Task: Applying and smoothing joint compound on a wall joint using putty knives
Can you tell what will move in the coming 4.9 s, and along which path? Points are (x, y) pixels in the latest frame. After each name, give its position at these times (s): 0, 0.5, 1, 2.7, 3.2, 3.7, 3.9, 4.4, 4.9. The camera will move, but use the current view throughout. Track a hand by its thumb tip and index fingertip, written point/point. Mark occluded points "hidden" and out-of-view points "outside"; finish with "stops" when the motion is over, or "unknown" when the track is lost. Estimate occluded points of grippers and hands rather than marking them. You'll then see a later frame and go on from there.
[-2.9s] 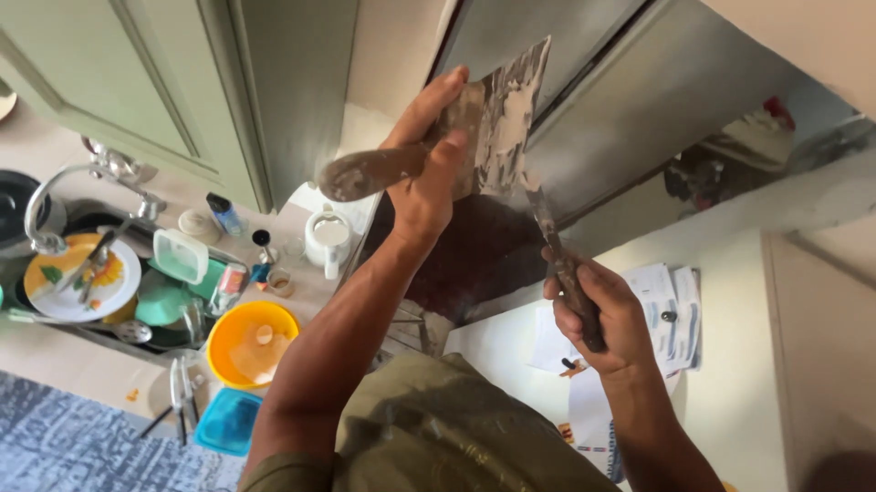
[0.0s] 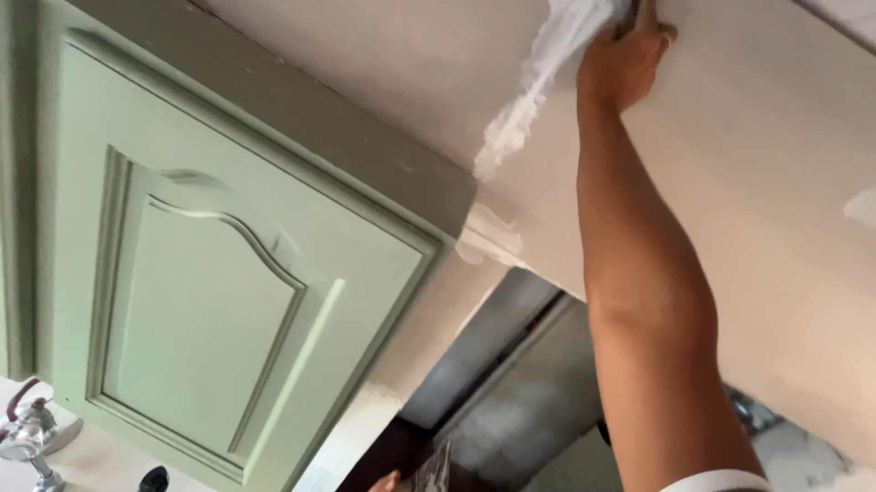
wide putty knife with wooden handle: hidden outside (481, 437) (456, 469) (457, 473) (457, 478) (468, 481) (465, 471) outside
narrow putty knife with dark handle: (626, 14) (656, 45) (624, 482) (675, 44) (676, 15) (678, 44) (688, 39) (617, 420) outside
right hand: (624, 34)/outside (655, 76)/(666, 76) (648, 488)/(623, 484) (649, 73)/(694, 38) (644, 55)/(690, 23) (671, 54)/(675, 37) (678, 62)/(676, 55) (639, 437)/(606, 418) outside

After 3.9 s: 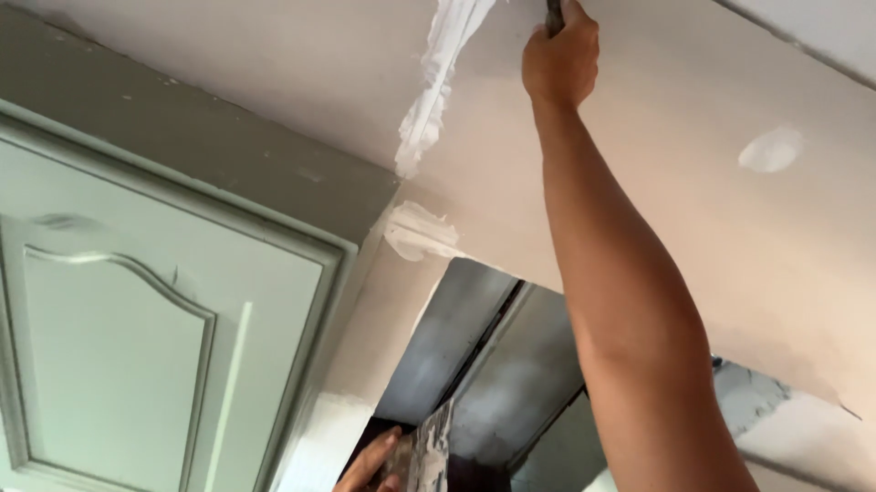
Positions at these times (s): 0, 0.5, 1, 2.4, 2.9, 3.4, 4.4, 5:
wide putty knife with wooden handle: (416, 459) (393, 447) (440, 460) (380, 469) (381, 469) (382, 470) (457, 449) (512, 462)
narrow putty knife with dark handle: (554, 14) (543, 378) outside (571, 42) (572, 17) (579, 36) outside outside
left hand: (392, 476)/(394, 437) (383, 441)/(380, 401) (440, 453)/(439, 407) outside/(356, 450) unknown
right hand: (551, 36)/(546, 30) (562, 389)/(535, 377) outside (558, 53)/(591, 20) (558, 43)/(592, 7) (570, 44)/(570, 40) outside outside/(557, 488)

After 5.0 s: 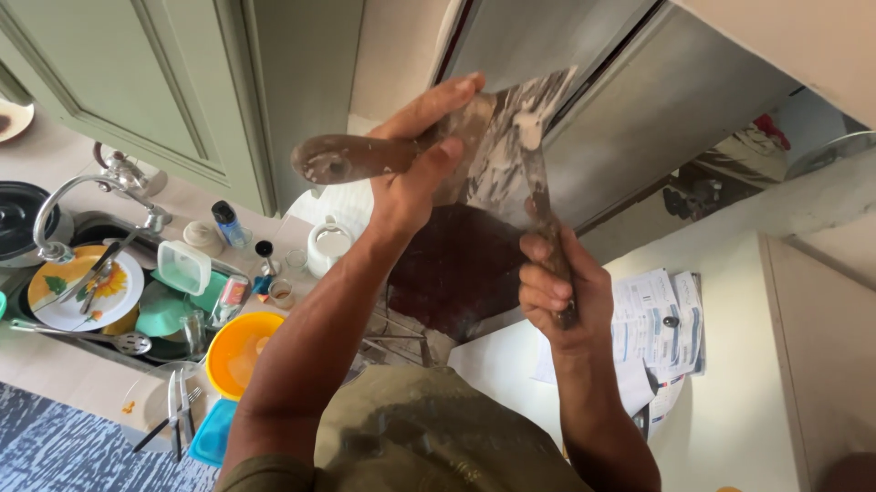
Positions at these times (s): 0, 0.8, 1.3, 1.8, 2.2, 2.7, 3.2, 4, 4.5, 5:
wide putty knife with wooden handle: (452, 146) (385, 193) (381, 186) (378, 180) (364, 189) (391, 145) (449, 173) (427, 207) (410, 186) (395, 168)
narrow putty knife with dark handle: (545, 221) outside outside outside outside (556, 236) (534, 262) outside outside outside
left hand: (456, 144)/(467, 94) (363, 192)/(373, 156) unknown
right hand: (564, 232)/(527, 206) outside outside outside outside (576, 244)/(537, 224) (556, 272)/(517, 254) outside outside outside

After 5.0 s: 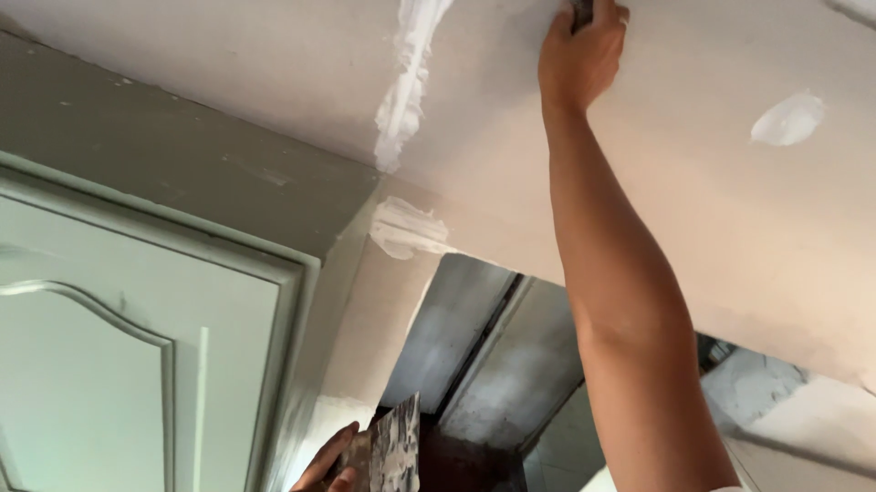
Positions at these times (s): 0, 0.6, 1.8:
wide putty knife with wooden handle: (370, 456) (363, 488) (452, 470)
narrow putty knife with dark handle: (583, 11) (584, 123) (533, 473)
left hand: (347, 466)/(352, 428) (360, 479)/(360, 431) (445, 458)/(447, 413)
right hand: (574, 20)/(580, 5) (572, 156)/(587, 135) (555, 482)/(517, 454)

